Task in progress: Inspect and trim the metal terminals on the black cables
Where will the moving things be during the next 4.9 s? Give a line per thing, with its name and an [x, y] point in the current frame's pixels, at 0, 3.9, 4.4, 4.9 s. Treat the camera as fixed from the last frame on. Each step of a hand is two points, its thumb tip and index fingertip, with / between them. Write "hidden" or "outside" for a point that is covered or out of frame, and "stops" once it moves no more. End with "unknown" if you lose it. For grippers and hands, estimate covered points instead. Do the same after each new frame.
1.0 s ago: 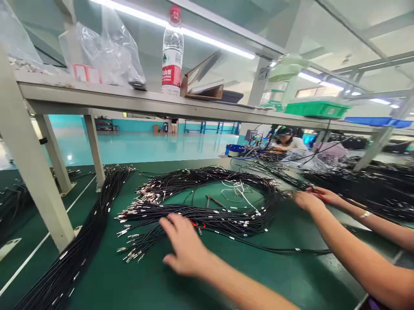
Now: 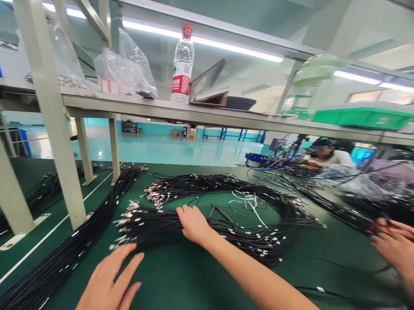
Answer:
long bundle of black cables with metal terminals: [220, 234] [222, 266] [222, 266] [224, 258]

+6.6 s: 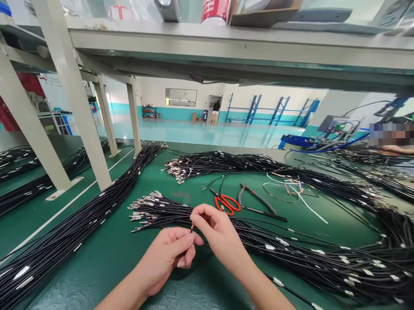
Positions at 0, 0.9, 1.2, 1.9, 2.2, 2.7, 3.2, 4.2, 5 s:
single black cable with metal terminal: [194, 258] [199, 261] [196, 262] [196, 261] [197, 261] [195, 261] [183, 299] [212, 281] [212, 281]
single black cable with metal terminal: hidden hidden hidden hidden hidden hidden hidden [239, 273] [196, 289]
left hand: [194, 232]/[201, 238] [190, 232]/[189, 227] [192, 227]/[192, 231] [189, 226]/[190, 227] [188, 226]/[188, 221] [189, 228]/[190, 227] [152, 250]/[145, 232] [168, 230]/[168, 225] [201, 217]/[201, 228]
right hand: [193, 212]/[193, 219] [193, 217]/[194, 225] [193, 216]/[192, 224] [191, 217]/[193, 226] [191, 217]/[192, 224] [191, 217]/[191, 226] [190, 294]/[183, 293] [202, 243]/[201, 246] [202, 212]/[200, 218]

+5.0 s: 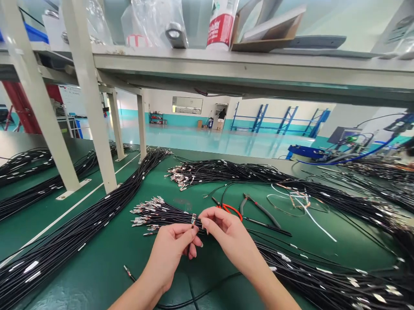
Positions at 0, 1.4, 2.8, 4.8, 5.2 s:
single black cable with metal terminal: [193, 294] [187, 299] [189, 300] hidden [207, 273]
left hand: [200, 223]/[201, 236] [199, 233]/[199, 234] [196, 232]/[197, 235] unknown
right hand: [202, 219]/[200, 225] [202, 226]/[202, 235] [201, 226]/[201, 232] unknown

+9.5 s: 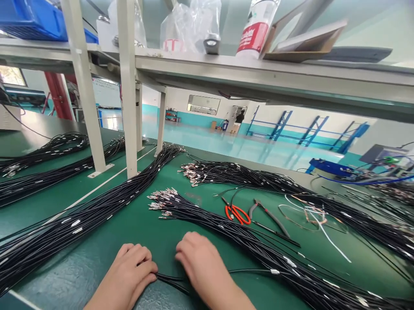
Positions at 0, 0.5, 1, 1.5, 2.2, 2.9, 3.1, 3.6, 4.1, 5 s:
single black cable with metal terminal: [173, 286] [165, 282] stops
single black cable with metal terminal: hidden hidden [192, 205] [215, 242] [209, 253] [209, 255] [209, 255] [210, 256] [212, 255] [211, 253]
left hand: [148, 264]/[155, 272] [162, 264]/[166, 268] [178, 193]/[182, 198] [218, 220]/[220, 228] [214, 220]/[209, 227] [215, 224]/[209, 221] [214, 223]/[210, 225] [214, 223]/[209, 229] stops
right hand: [182, 253]/[179, 253] [199, 210]/[195, 208] [200, 208]/[197, 209] [227, 204]/[221, 203] [220, 214]/[217, 224] [220, 216]/[218, 227] stops

